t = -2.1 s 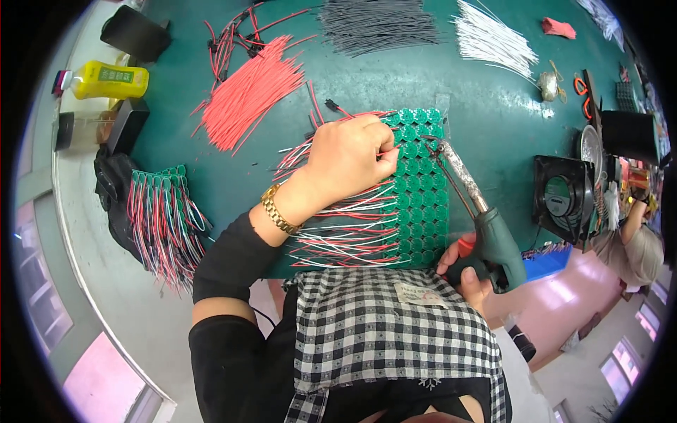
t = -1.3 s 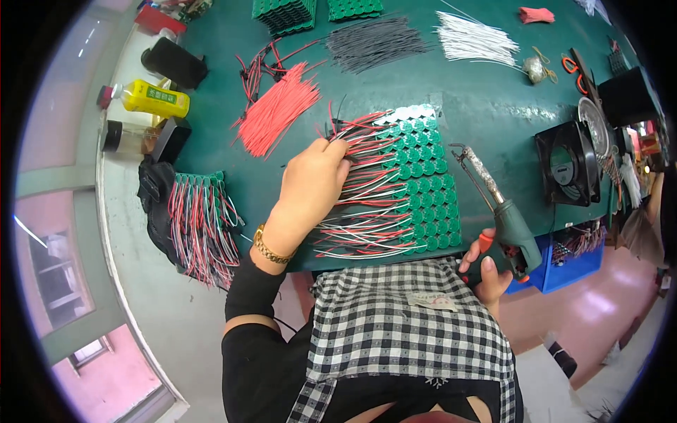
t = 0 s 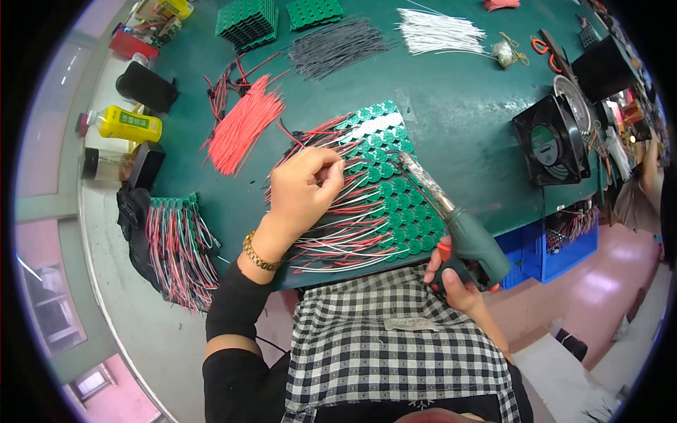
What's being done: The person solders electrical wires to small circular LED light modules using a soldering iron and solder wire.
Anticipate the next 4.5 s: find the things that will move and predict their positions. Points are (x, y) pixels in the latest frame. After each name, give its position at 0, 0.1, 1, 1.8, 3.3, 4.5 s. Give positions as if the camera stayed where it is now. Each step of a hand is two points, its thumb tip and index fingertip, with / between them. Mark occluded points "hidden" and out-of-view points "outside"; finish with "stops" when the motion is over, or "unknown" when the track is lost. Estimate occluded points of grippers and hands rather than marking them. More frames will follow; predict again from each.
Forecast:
green soldering gun: (465, 233) (461, 229) (458, 229) (456, 222) (465, 221) (467, 224)
left hand: (339, 164)/(340, 162) (343, 167)/(340, 167) (354, 163)/(349, 167) (352, 162)/(346, 167) (355, 163)/(350, 165) (349, 164)/(341, 168)
right hand: (441, 274)/(443, 236) (435, 271)/(436, 235) (434, 272)/(435, 253) (435, 269)/(433, 255) (446, 270)/(445, 237) (448, 273)/(446, 230)

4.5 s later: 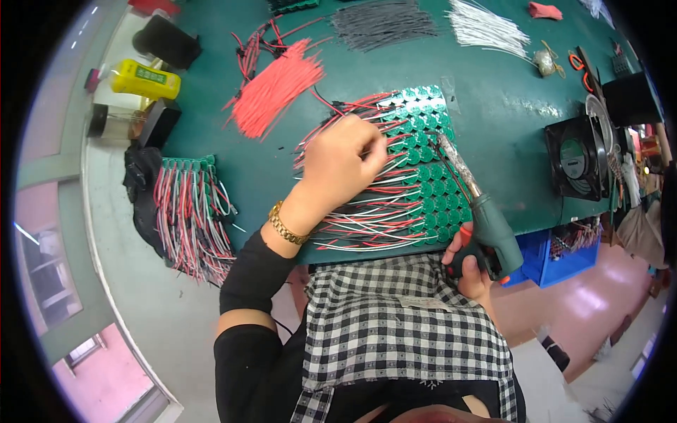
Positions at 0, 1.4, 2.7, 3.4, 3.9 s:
green soldering gun: (488, 219) (478, 242) (477, 240) (489, 244) (491, 236)
left hand: (381, 142)/(373, 145) (394, 156)/(390, 157) (399, 159)/(390, 161) unknown
right hand: (465, 263)/(465, 221) (457, 277)/(455, 248) (456, 273)/(453, 248) (457, 279)/(459, 242) (471, 273)/(466, 237)

